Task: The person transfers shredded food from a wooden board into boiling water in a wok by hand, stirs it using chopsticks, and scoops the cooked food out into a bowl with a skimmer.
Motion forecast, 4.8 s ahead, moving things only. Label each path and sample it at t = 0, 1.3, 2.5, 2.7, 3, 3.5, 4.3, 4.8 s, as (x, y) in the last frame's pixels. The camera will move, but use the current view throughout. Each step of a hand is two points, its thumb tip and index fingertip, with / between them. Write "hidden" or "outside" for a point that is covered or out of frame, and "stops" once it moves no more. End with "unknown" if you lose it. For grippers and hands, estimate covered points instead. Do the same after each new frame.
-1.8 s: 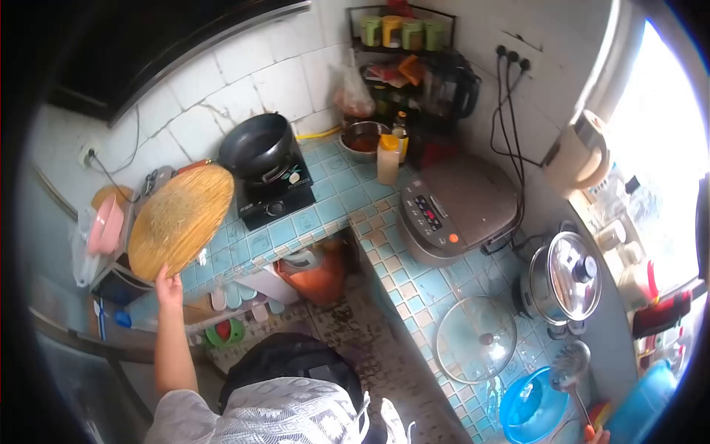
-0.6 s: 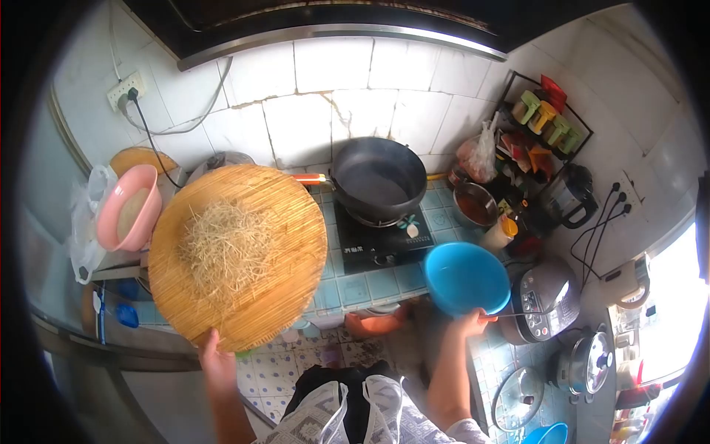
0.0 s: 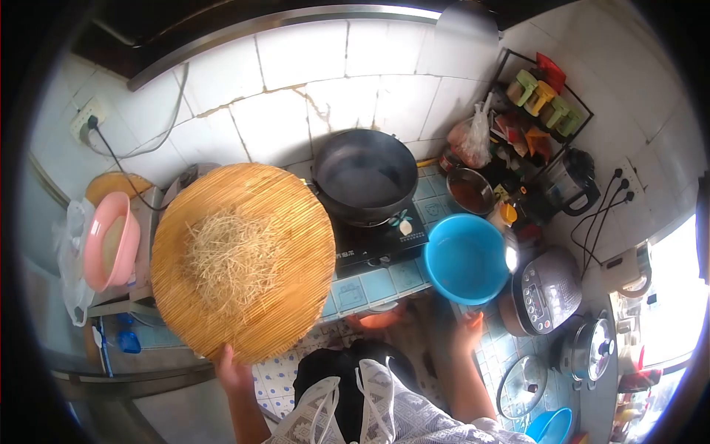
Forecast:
round bamboo tray: (243, 262) (247, 246) (266, 259) (264, 255) (267, 249) (257, 253) (231, 267) (197, 242)
metal skimmer with orange handle: (497, 282) (467, 273) stops
handful of pale noodles: hidden hidden (268, 240) (271, 232) (274, 216) (342, 100) (364, 179) (359, 184)
left hand: (229, 348)/(225, 331) (254, 330)/(243, 312) (263, 329)/(258, 309) (260, 323)/(256, 305) (261, 315)/(257, 299) (251, 328)/(239, 310) (234, 353)/(222, 337) (196, 310)/(194, 298)

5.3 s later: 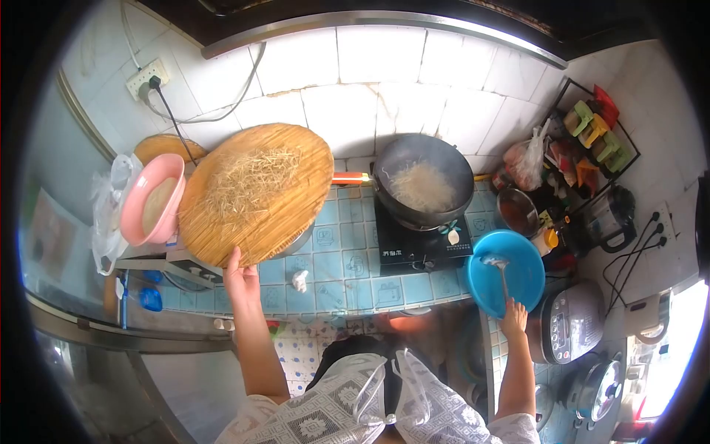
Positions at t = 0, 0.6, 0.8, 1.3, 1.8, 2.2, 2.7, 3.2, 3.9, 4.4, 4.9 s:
round bamboo tray: (255, 195) (269, 237) (271, 249) (262, 257) (266, 252) (269, 251) (264, 250) (261, 245) (178, 209) (160, 204) (160, 206)
metal skimmer with orange handle: (504, 285) (450, 210) (455, 182) (448, 185) (451, 192) (443, 173) (445, 192) (442, 183) (473, 184) (445, 176) (460, 164)
handful of pale noodles: (422, 188) (416, 184) (413, 184) (406, 188) (408, 183) (410, 180) (408, 184) (425, 190) (417, 184) stops
left hand: (235, 250)/(233, 240) (244, 310)/(240, 295) (247, 325)/(244, 311) (248, 338)/(241, 322) (245, 326)/(240, 310) (245, 327)/(242, 312) (244, 329)/(241, 315) (245, 323)/(241, 307) (159, 283)/(159, 274) (143, 257)/(152, 247) (156, 263)/(166, 260)
right hand: (507, 315)/(513, 299) (486, 232)/(482, 220) (478, 199)/(476, 196) (468, 205)/(463, 205) (468, 221)/(466, 213) (456, 197)/(455, 193) (473, 211)/(465, 201) (480, 201)/(469, 190) (497, 202)/(497, 203) (464, 199)/(461, 202) (483, 197)/(482, 186)

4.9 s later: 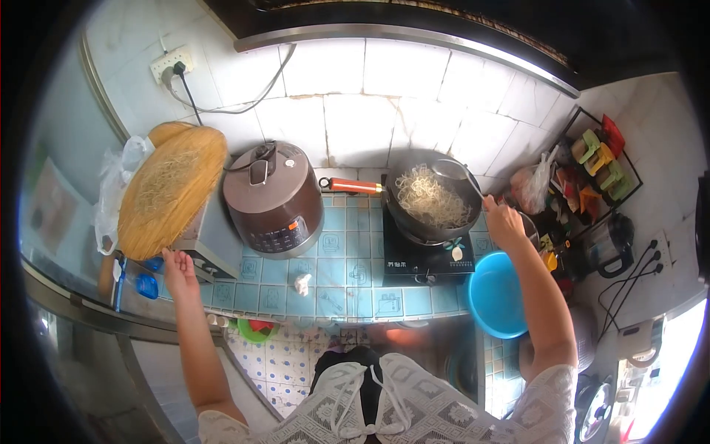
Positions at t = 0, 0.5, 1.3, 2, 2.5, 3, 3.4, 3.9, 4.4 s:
metal skimmer with orange handle: (472, 183) (460, 200) (447, 208) (439, 223) (459, 211) (480, 182) (472, 200) (539, 247) (529, 312)
handful of pale noodles: (429, 199) (420, 190) (418, 197) (409, 192) (434, 183) (451, 154) (445, 177) (526, 206) (496, 299)
left hand: (162, 249)/(172, 247) (136, 187)/(140, 189) (275, 299)/(274, 285) (304, 325)/(301, 315) (316, 327)/(312, 317) (327, 329)/(324, 320) (325, 333)/(323, 324) (351, 331)/(350, 321) (394, 343)/(398, 336)
right hand: (491, 216)/(491, 206) (475, 198)/(476, 204) (462, 220)/(456, 219) (464, 230)/(457, 232) (486, 224)/(478, 222) (510, 198)/(498, 196) (497, 211)/(489, 211) (567, 278)/(556, 274) (515, 350)/(523, 335)

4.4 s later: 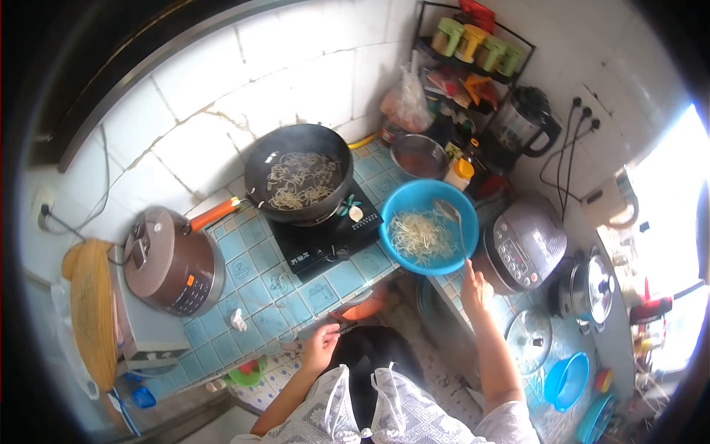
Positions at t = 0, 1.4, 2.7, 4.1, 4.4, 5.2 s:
metal skimmer with orange handle: (460, 235) (603, 434) (605, 443) (253, 269) (238, 197) (257, 155)
pair of dark chopsticks: hidden hidden hidden (515, 278) (340, 190) (289, 166)
left hand: (336, 337)/(336, 328) outside outside (268, 298)/(272, 301) (235, 223)/(237, 232) (260, 180)/(261, 184)
right hand: (466, 282)/(467, 262) outside unknown

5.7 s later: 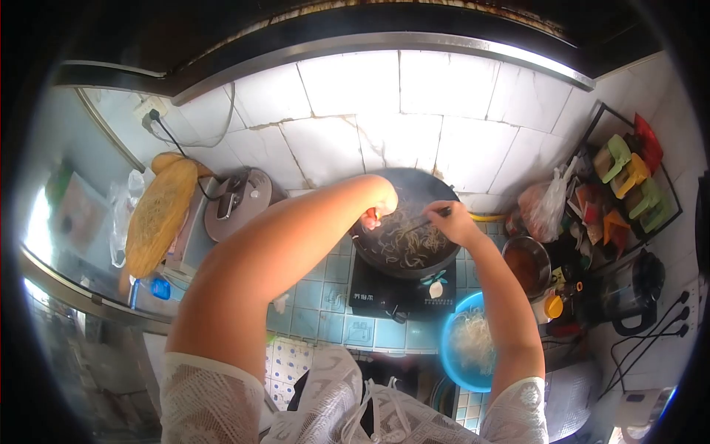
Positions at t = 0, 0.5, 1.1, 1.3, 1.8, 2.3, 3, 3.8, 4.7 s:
metal skimmer with orange handle: (372, 216) (367, 222) (368, 238) (361, 239) (354, 235) (362, 248) (371, 247) (361, 249) (360, 238)
pair of dark chopsticks: (422, 224) (419, 206) (400, 214) (437, 206) (440, 216) (425, 207) (395, 211) (422, 209) (445, 299)
left hand: (379, 209)/(378, 219) (368, 228)/(371, 230) (364, 230)/(367, 236) (356, 235)/(357, 239) (353, 233)/(351, 238) (356, 242)/(356, 247) (367, 245)/(368, 247) (357, 248)/(356, 253) (342, 260)/(348, 256)
right hand: (433, 217)/(429, 215) (422, 202)/(421, 202) (405, 207)/(405, 203) (431, 195)/(434, 193) (441, 211)/(443, 213) (425, 199)/(428, 196) (395, 205)/(398, 203) (420, 203)/(425, 204) (447, 298)/(451, 291)

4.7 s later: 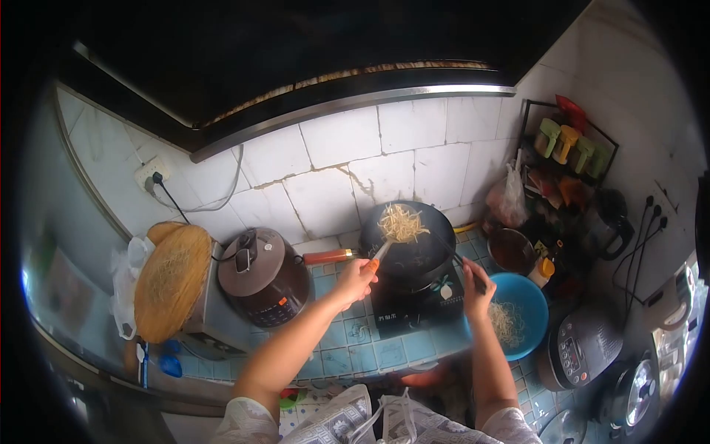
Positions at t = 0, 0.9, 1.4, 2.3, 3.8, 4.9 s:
round bamboo tray: (173, 282) (173, 282) (173, 282) (173, 282) (316, 266) (250, 282)
metal skimmer with orange handle: (384, 249) (380, 256) (453, 273) (474, 326) stops
pair of dark chopsticks: (464, 270) (464, 306) (527, 338) (476, 296) (348, 225) (416, 202)
handful of pale noodles: hidden hidden hidden hidden (345, 248) (393, 254)
left hand: (376, 268)/(377, 267) (372, 270)/(375, 272) (434, 299)/(432, 288) (368, 330)/(361, 316) (305, 321)/(298, 307) (238, 338)/(234, 328)
right hand: (465, 268)/(465, 263) (464, 303)/(463, 298) (539, 353)/(537, 347) (502, 306)/(494, 304) (358, 250)/(345, 225) (412, 205)/(420, 202)

